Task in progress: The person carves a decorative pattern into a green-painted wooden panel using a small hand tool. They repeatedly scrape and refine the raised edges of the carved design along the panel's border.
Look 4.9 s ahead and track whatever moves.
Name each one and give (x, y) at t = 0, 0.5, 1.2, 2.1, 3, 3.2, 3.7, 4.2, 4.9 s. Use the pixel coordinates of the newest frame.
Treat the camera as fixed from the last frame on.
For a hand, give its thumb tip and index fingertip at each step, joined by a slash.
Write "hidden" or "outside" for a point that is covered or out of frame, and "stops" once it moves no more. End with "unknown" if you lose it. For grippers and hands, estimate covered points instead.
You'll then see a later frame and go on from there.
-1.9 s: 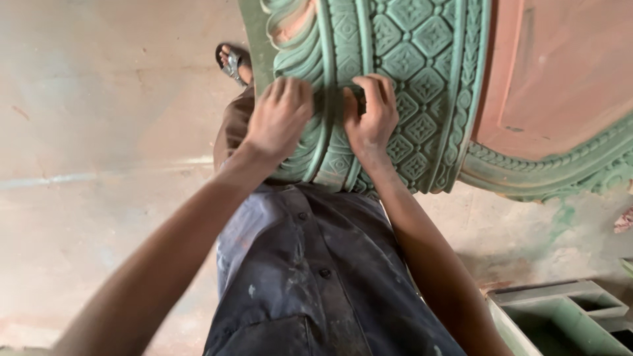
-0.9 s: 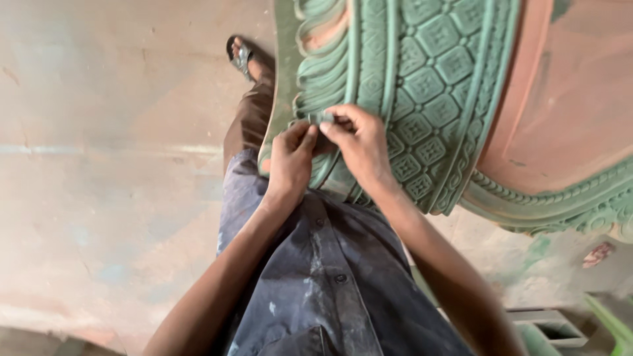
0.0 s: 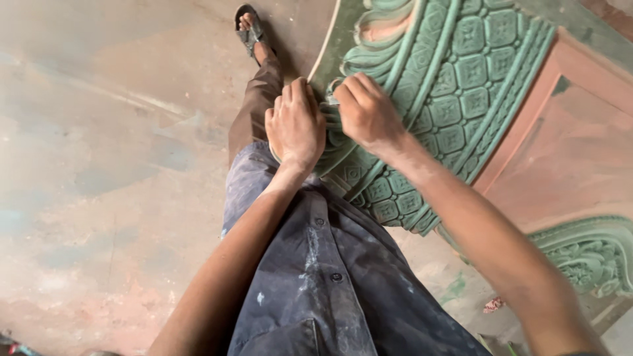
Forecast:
small folded gray sandpaper piece: (333, 97) (352, 99) hidden (351, 99) (348, 100) (347, 96) (345, 86) (339, 87) (331, 87)
right hand: (348, 89)/(347, 97) (350, 92)/(355, 96) (345, 90)/(348, 94) (345, 100)/(356, 96) (357, 89)/(361, 100) (355, 95)/(357, 101) (344, 82)/(356, 84) (343, 84)/(358, 89) (347, 78)/(353, 88)

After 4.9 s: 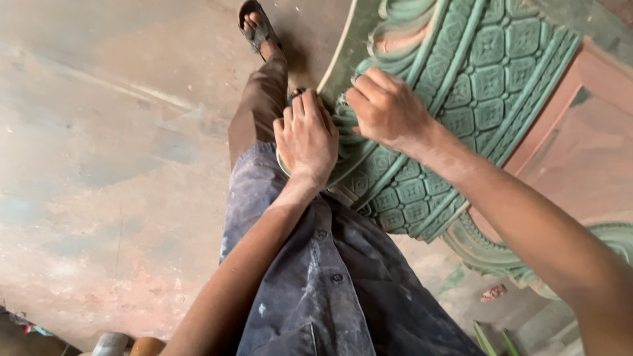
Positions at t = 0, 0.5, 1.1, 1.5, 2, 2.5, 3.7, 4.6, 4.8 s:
small folded gray sandpaper piece: (343, 98) (355, 99) (369, 99) (398, 79) (379, 96) (357, 104) hidden (354, 120) (334, 114)
left hand: (321, 109)/(312, 97) (320, 108)/(311, 95) (322, 107)/(314, 96) (322, 112)/(312, 95) (322, 112)/(313, 99) (324, 109)/(314, 98) (300, 93)/(301, 86) (301, 96)/(302, 96) (302, 94)/(295, 84)
right hand: (360, 89)/(365, 100) (364, 94)/(374, 103) (363, 95)/(375, 99) (397, 75)/(396, 80) (389, 101)/(385, 93) (370, 112)/(362, 113) (377, 121)/(364, 115) (366, 124)/(360, 120) (357, 125)/(347, 123)

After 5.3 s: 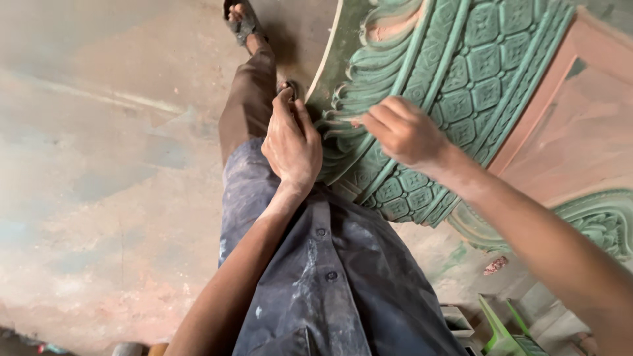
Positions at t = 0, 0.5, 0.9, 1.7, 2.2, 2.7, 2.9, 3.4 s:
small folded gray sandpaper piece: (356, 121) (368, 119) (351, 123) (358, 115) (345, 114) (334, 117) (356, 122) hidden
right hand: (368, 118)/(366, 119) (386, 126)/(376, 122) (366, 125)/(359, 122) (357, 114)/(355, 117) (350, 112)/(354, 117) (348, 119)/(349, 124) (361, 121)/(363, 122) (418, 97)/(419, 101)

